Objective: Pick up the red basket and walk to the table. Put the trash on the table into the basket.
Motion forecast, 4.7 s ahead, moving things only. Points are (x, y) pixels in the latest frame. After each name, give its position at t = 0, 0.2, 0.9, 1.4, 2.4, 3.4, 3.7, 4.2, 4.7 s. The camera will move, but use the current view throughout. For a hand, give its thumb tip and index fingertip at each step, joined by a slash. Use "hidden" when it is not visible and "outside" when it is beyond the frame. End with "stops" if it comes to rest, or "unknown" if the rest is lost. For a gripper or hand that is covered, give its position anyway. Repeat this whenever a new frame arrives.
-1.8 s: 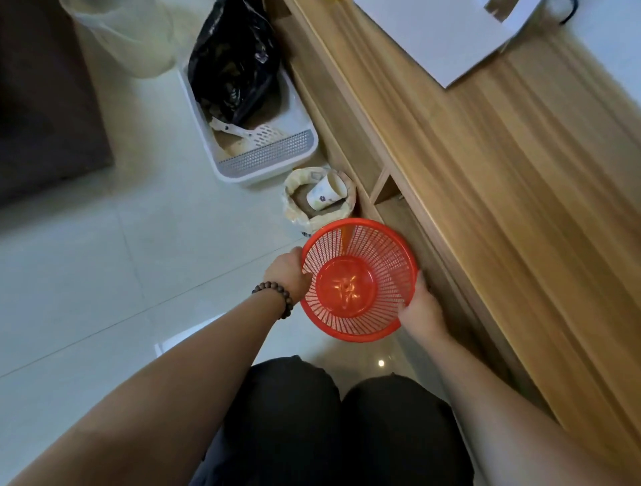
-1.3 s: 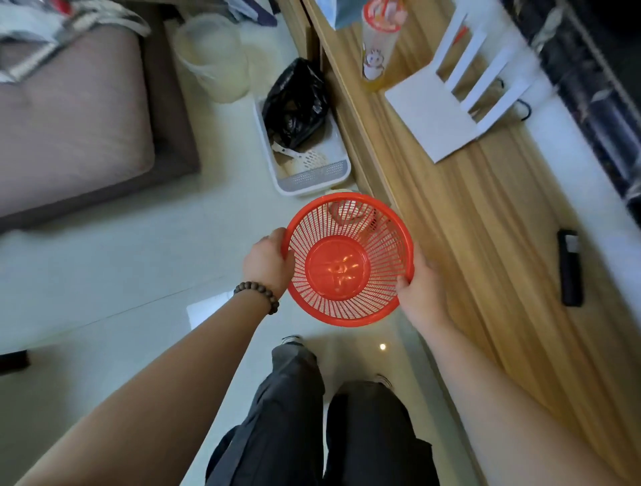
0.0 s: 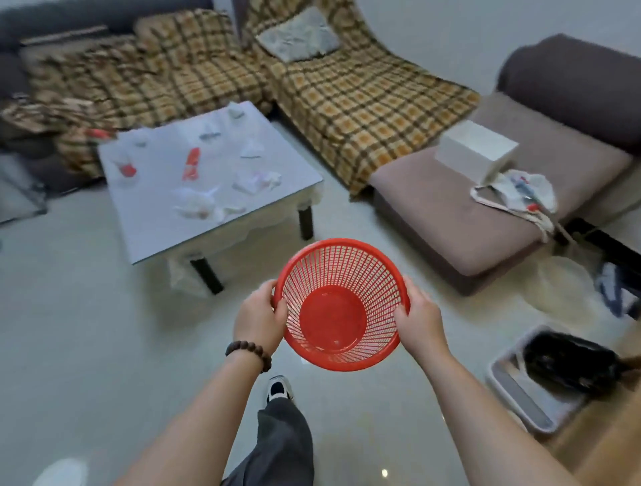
red plastic basket: (340, 305) (269, 285) (119, 205) (107, 180) (99, 173) (119, 151) (118, 157) (146, 171) (155, 175)
thin plastic bag with food scraps: (198, 204) (198, 204) (198, 204) (198, 204) (194, 204) (117, 157) (114, 159) (150, 177) (156, 181)
left hand: (285, 294)/(286, 283) (211, 289)/(215, 280) (75, 219)/(61, 207) (66, 195)/(61, 182) (65, 178)/(55, 171) (85, 159)/(78, 152) (85, 164)/(77, 158) (120, 181)/(106, 175) (128, 183)/(115, 176)
right hand: (400, 298)/(399, 272) (325, 268)/(318, 248) (170, 188)/(161, 174) (145, 164)/(141, 155) (197, 200)/(193, 194) (132, 155)/(129, 147) (183, 166)/(184, 163) (228, 198)/(221, 196) (234, 205)/(230, 209)

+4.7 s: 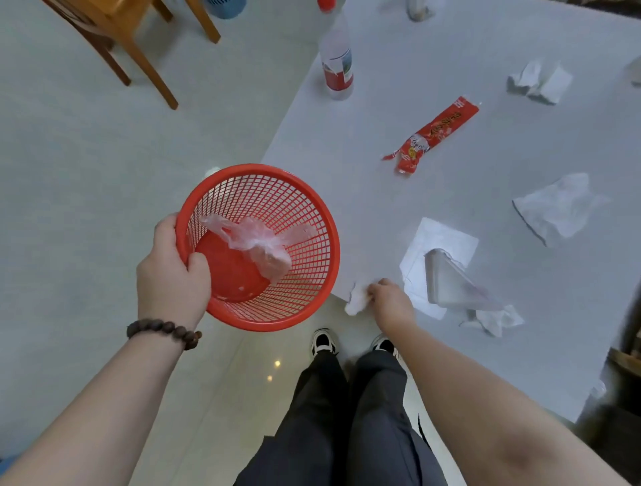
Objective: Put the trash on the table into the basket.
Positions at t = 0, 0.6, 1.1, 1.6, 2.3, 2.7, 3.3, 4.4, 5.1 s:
red plastic basket: (257, 248) (334, 257) (352, 256) (353, 256) (373, 267) (370, 282) (374, 250) (471, 285) (479, 312)
thin plastic bag with food scraps: (260, 246) (326, 268) (353, 247) (358, 248) (344, 240) (383, 266) (397, 245) (537, 270) (519, 315)
crumpled white tissue: (360, 298) (319, 239) (336, 286) (340, 287) (350, 300) (327, 323) (353, 295) hidden hidden
clear plastic package with purple label: (456, 284) (456, 284) (456, 284) (445, 269) (380, 245) (331, 278) (357, 267) (423, 294) (443, 325)
small crumpled white tissue: (497, 320) (497, 320) (497, 320) (497, 320) (497, 320) (497, 320) (472, 324) (427, 273) (444, 296)
left hand: (187, 253)/(186, 214) (265, 248)/(267, 208) (287, 244)/(293, 208) (290, 243)/(295, 207) (302, 256)/(308, 215) (299, 262)/(305, 226) (316, 251)/(313, 217) (397, 268)/(397, 231) (399, 270)/(414, 233)
right hand: (380, 301)/(372, 292) (334, 254)/(334, 232) (441, 299)/(485, 261) (448, 294)/(466, 268) (412, 271)/(404, 248) (349, 299)/(347, 262) (490, 330)/(489, 305) (435, 282)/(441, 230) (589, 362)/(599, 320)

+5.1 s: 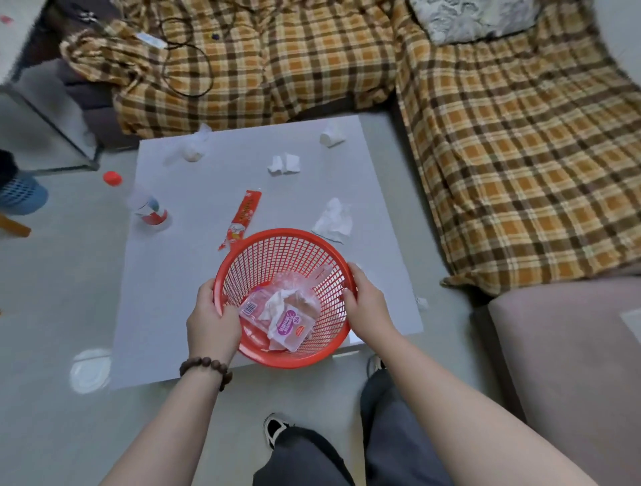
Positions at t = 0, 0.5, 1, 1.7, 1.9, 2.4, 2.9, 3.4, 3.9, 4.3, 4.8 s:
red plastic basket: (285, 298) (418, 271) (436, 230) (324, 180) (310, 203) (343, 248) (356, 255) (333, 208) (349, 252) (361, 259) (347, 219)
thin plastic bag with food scraps: (301, 286) (436, 260) (448, 213) (322, 168) (306, 191) (329, 239) (340, 249) (332, 244) (324, 238) (336, 245) (327, 197)
clear plastic package with purple label: (281, 320) (424, 296) (449, 251) (340, 192) (329, 211) (359, 244) (369, 249) (351, 207) (369, 245) (380, 251) (370, 218)
small crumpled white tissue: (276, 304) (422, 283) (450, 235) (331, 179) (320, 200) (351, 241) (360, 251) (345, 208) hidden hidden hidden
large white tissue: (334, 220) (334, 220) (334, 220) (334, 220) (334, 220) (334, 220) (327, 228) (329, 222) (347, 251) (357, 257) (348, 221)
small clear plastic wrapper: hidden hidden hidden hidden hidden hidden hidden hidden (332, 212) (331, 226) (334, 208)
left hand: (227, 304)/(224, 279) (369, 277)/(363, 259) (396, 247)/(383, 231) (301, 208)/(283, 201) (301, 239)/(280, 232) (366, 274)/(346, 286) (378, 278)/(361, 292) (347, 237)/(326, 245) (369, 276)/(353, 291) (382, 287)/(364, 299) (364, 249)/(343, 258)
right hand: (347, 286)/(340, 265) (475, 256)/(462, 230) (481, 204)/(462, 183) (342, 148)/(323, 139) (319, 167)/(297, 164) (328, 205)/(305, 207) (324, 213)/(322, 221) (328, 213)/(319, 222) (327, 211)/(316, 212) (333, 215)/(328, 223) (334, 209)/(336, 209)

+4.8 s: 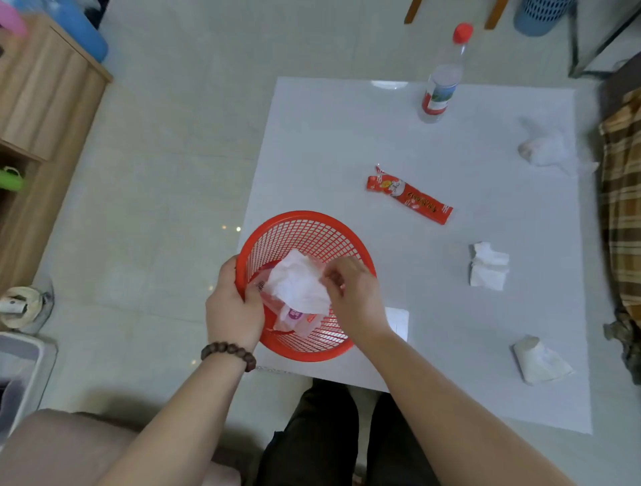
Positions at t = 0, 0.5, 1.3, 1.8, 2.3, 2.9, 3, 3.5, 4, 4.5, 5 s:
red plastic basket: (306, 286) (401, 300) (450, 314) (506, 299) (435, 287) (416, 284) (422, 282) (405, 272) (364, 281) (366, 283) (438, 274)
thin plastic bag with food scraps: (358, 276) (436, 283) (479, 295) hidden hidden hidden hidden hidden hidden hidden hidden
clear plastic package with purple label: (295, 318) (393, 337) (446, 349) (489, 332) (433, 323) (416, 317) (421, 316) (410, 308) (379, 305) (377, 315) (423, 328)
large white tissue: (298, 283) (405, 303) (453, 313) (478, 300) (440, 293) (417, 287) (424, 284) (407, 277) (367, 279) (367, 286) (454, 269)
crushed white paper cup: (540, 362) (540, 362) (531, 319) (484, 281) (445, 262) (418, 258) (424, 255) (403, 246) (366, 250) (367, 255) (440, 244)
folded white tissue: (489, 267) (489, 267) (489, 267) (489, 267) (489, 267) (480, 250) (474, 239) (435, 240) (399, 243) (403, 248) (495, 249)
red snack wrapper: (410, 196) (410, 196) (410, 196) (410, 196) (410, 196) (410, 196) (410, 196) (410, 196) (403, 194) (422, 190) (392, 255)
left hand: (246, 284)/(246, 254) (343, 293)/(340, 264) (397, 307)/(393, 281) (441, 277)/(435, 254) (390, 280)/(379, 264) (369, 284)/(359, 268) (374, 285)/(365, 266) (353, 284)/(345, 266) (317, 290)/(311, 282) (312, 293)/(305, 282) (372, 272)/(362, 257)
right hand: (328, 276)/(327, 277) (498, 310)/(506, 296) (532, 326)/(540, 302) (473, 293)/(481, 255) (506, 274)/(518, 246) (477, 249)/(473, 233) (467, 242)/(464, 223) (450, 219)/(451, 193) (427, 224)/(424, 207) (447, 231)/(436, 227) (437, 304)/(419, 307)

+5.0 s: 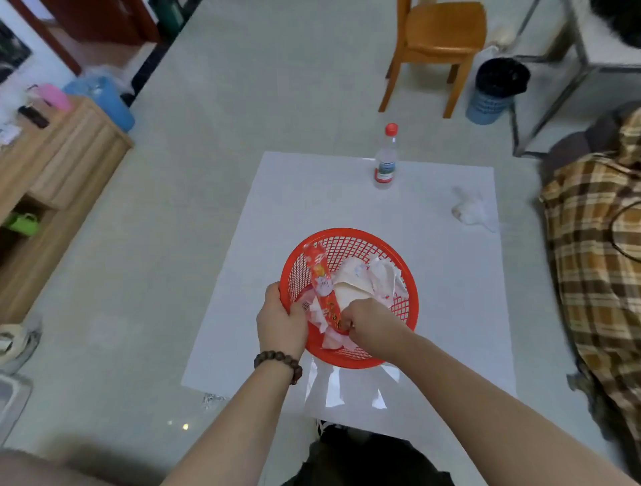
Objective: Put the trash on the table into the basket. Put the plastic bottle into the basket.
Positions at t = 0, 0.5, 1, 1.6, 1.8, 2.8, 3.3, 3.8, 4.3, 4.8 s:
red plastic basket: (349, 298) (450, 334) outside (569, 280) (533, 232) (486, 247) (473, 249) (471, 196) (456, 197) (456, 206)
large white tissue: (353, 291) (459, 345) outside (585, 287) (546, 235) (490, 240) (478, 242) (468, 202) (453, 200) (453, 208)
crushed white paper cup: (351, 275) (461, 317) outside (570, 263) (528, 217) (471, 238) (459, 241) (460, 196) (444, 194) (443, 202)
folded white tissue: (387, 279) (507, 326) outside (601, 254) (553, 204) (469, 219) (456, 223) (452, 175) (442, 170) (439, 178)
red snack wrapper: (324, 286) (415, 343) (607, 395) (544, 302) (515, 257) (503, 258) (491, 258) (482, 218) (464, 220) (466, 226)
small knotted clear plastic bag: (471, 211) (471, 211) (471, 211) (471, 211) (471, 211) (471, 211) (473, 215) (491, 189) (467, 188) (466, 195)
left hand: (298, 294)/(293, 283) (394, 312)/(392, 304) (591, 377)/(593, 366) (529, 298)/(516, 287) (500, 252)/(495, 243) (508, 278)/(493, 277) (500, 277)/(483, 280) (484, 229)/(468, 230) (465, 229)/(450, 233) (469, 236)/(454, 245)
right hand: (354, 324)/(343, 327) (496, 346)/(505, 307) outside (617, 262)/(596, 229) (571, 212)/(546, 184) (492, 201)/(465, 196) (468, 201)/(454, 208) (481, 176)/(469, 182) (432, 136)/(411, 124) (401, 132)/(387, 137)

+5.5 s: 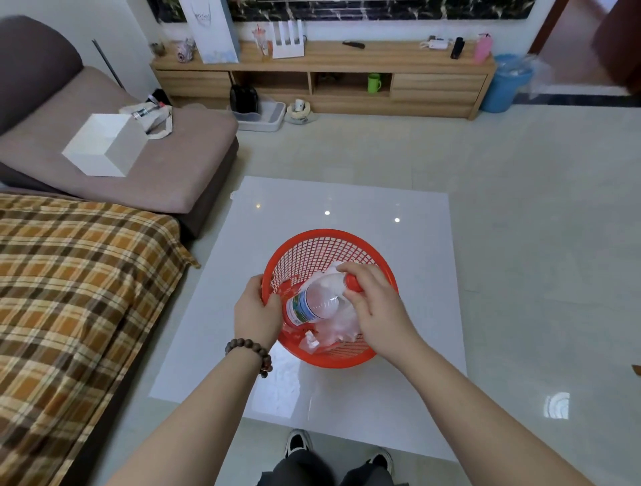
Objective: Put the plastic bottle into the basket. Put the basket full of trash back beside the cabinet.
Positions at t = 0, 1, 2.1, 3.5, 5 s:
red plastic basket: (330, 298) (338, 329) outside (500, 30) (388, 95)
red snack wrapper: (287, 301) (295, 324) (608, 308) (483, 36) (381, 99)
small knotted clear plastic bag: (339, 324) (350, 344) outside (509, 32) (392, 96)
plastic bottle with red cap: (319, 300) (330, 313) (584, 300) (476, 54) (383, 107)
left hand: (274, 288)/(275, 276) (281, 302)/(289, 295) (596, 291)/(601, 282) (478, 25)/(481, 18) (377, 91)/(371, 94)
right hand: (350, 289)/(337, 267) (407, 334)/(402, 313) outside (523, 29)/(514, 25) (401, 93)/(400, 93)

